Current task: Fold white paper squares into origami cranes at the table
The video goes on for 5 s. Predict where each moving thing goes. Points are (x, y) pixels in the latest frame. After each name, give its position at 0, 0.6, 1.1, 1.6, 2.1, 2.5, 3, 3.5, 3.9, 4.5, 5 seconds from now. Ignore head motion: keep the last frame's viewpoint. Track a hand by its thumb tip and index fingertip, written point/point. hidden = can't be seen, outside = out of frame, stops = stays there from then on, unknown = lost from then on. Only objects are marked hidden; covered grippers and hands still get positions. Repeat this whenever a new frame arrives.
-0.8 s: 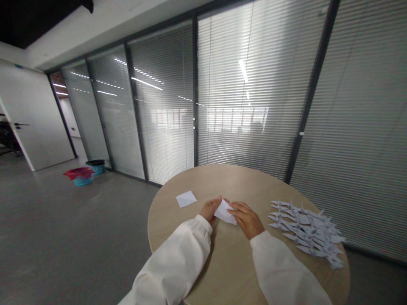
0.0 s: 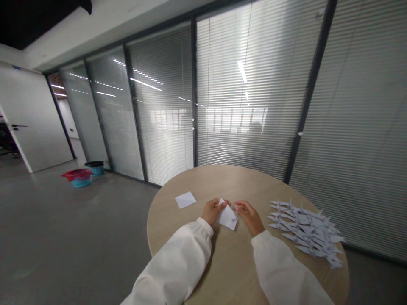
white folded origami paper: (228, 216) (229, 219) (229, 220) (229, 221) (228, 222) (228, 223) (229, 224) (230, 225) (229, 222) (228, 218) (229, 218)
left hand: (227, 203)/(229, 205) (230, 205)/(232, 208) (229, 205)/(231, 209) (230, 205)/(231, 209) (228, 202)/(229, 209) (227, 203)/(228, 210) (233, 210)/(229, 212) (233, 211)/(230, 212) (232, 209)/(228, 211) (230, 206)/(226, 208) (226, 203)/(223, 210)
right hand: (237, 208)/(233, 205) (232, 215)/(230, 218) (231, 216)/(229, 220) (231, 217)/(229, 220) (231, 218)/(229, 220) (230, 218)/(229, 220) (231, 217)/(229, 221) (232, 216)/(231, 222) (232, 216)/(230, 219) (234, 214)/(233, 218) (236, 213)/(235, 217)

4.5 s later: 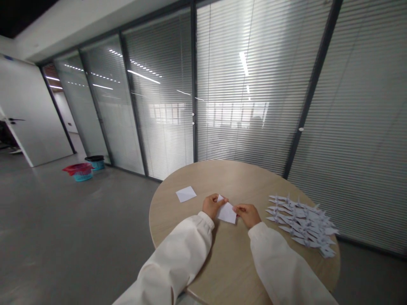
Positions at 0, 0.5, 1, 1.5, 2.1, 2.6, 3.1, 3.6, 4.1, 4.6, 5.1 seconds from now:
white folded origami paper: (227, 212) (228, 211) (238, 212) (235, 218) (226, 200) (230, 202) (232, 204) (233, 205) (234, 206) (239, 203) (242, 202)
left hand: (229, 200)/(225, 202) (225, 197)/(222, 204) (232, 203)/(229, 208) (233, 207)/(231, 215) (223, 195)/(223, 200) (230, 203)/(229, 206) (232, 207)/(234, 209) (234, 210)/(234, 211) (235, 211)/(235, 214) (232, 208)/(232, 210) (234, 210)/(234, 213)
right hand: (233, 208)/(232, 212) (235, 207)/(234, 210) (243, 199)/(241, 202) (237, 204)/(235, 205) (235, 210)/(231, 205) (234, 206)/(234, 206) (236, 206)/(238, 206) (236, 207)/(241, 201) (234, 208)/(237, 198) (239, 202)/(242, 198) (241, 202)/(243, 199)

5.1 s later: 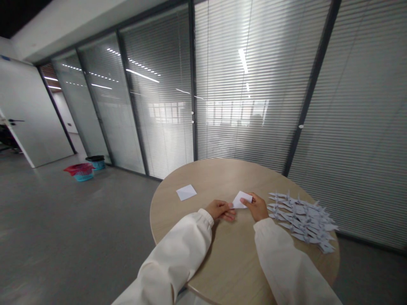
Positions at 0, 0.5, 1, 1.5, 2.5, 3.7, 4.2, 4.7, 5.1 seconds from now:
white folded origami paper: (241, 200) (237, 200) (234, 204) (236, 208) (236, 213) stops
left hand: (233, 208)/(234, 211) (231, 203)/(232, 202) (228, 199)/(227, 200) (230, 201)/(228, 201) (228, 199)/(227, 203) (227, 196)/(225, 202) (228, 198)/(225, 205) (231, 200)/(229, 206) (231, 201)/(228, 206)
right hand: (240, 199)/(242, 197) (238, 200)/(239, 197) (233, 206)/(235, 202) (231, 208)/(234, 204) (232, 212)/(231, 210) (231, 213)/(231, 214) stops

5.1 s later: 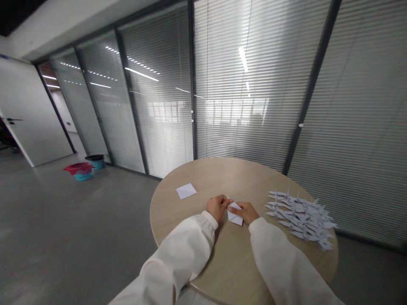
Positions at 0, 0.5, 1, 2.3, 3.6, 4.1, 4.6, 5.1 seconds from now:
white folded origami paper: (235, 213) (237, 210) (238, 219) (241, 211) (242, 208) (241, 206) (239, 203) (233, 205)
left hand: (231, 200)/(228, 205) (233, 201)/(231, 202) (237, 208)/(233, 210) (240, 207)/(238, 220) (242, 211)/(241, 218) (241, 217)/(240, 204) (236, 204)/(236, 196) (229, 198)/(230, 201)
right hand: (230, 209)/(230, 212) (231, 207)/(231, 207) (235, 202)/(233, 203) (240, 196)/(238, 197) (243, 194)/(241, 195) (245, 192)/(243, 192) (246, 193)/(243, 192) (233, 201)/(239, 192)

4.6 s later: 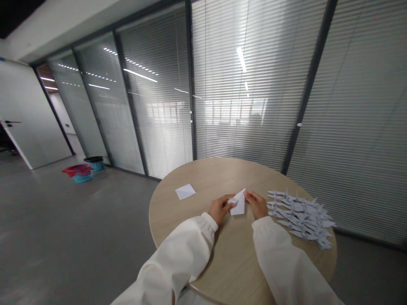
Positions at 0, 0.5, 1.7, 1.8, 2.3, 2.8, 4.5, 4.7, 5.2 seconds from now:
white folded origami paper: (238, 203) (232, 206) (230, 206) (231, 207) (229, 209) (230, 206) (226, 213) (227, 216) (230, 220)
left hand: (235, 204)/(235, 196) (228, 198)/(229, 201) (226, 197)/(225, 200) (227, 198)/(226, 201) (227, 199)/(225, 201) (221, 190)/(227, 202) (231, 201)/(230, 205) (233, 204)/(231, 209) (235, 208)/(232, 214)
right hand: (245, 193)/(243, 192) (232, 201)/(238, 192) (234, 203)/(236, 192) (235, 202)/(235, 195) (234, 203)/(233, 201) (236, 200)/(235, 199) (236, 199)/(231, 199) (234, 201)/(232, 201) (234, 201)/(233, 203)

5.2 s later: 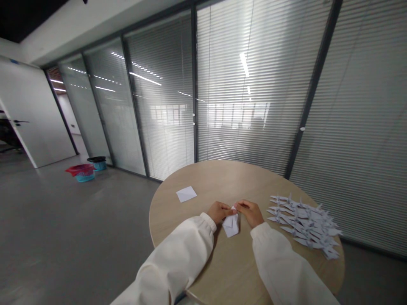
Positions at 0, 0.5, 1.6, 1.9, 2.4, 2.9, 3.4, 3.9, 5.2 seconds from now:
white folded origami paper: (231, 224) (238, 209) (231, 216) (231, 212) (232, 214) (232, 216) (233, 222) (233, 221) (232, 209)
left hand: (236, 212)/(233, 218) (238, 217)/(237, 201) (232, 205)/(230, 210) (227, 196)/(230, 206) (230, 202)/(230, 209) (233, 207)/(233, 208) (236, 210)/(234, 213) (236, 210)/(235, 211) (230, 201)/(230, 204)
right hand: (236, 205)/(234, 207) (246, 197)/(245, 199) (234, 208)/(235, 207) (236, 206)/(237, 206) (237, 205)/(238, 205) (235, 206)/(236, 207) (235, 206)/(235, 207) (237, 204)/(237, 207) (238, 202)/(238, 203)

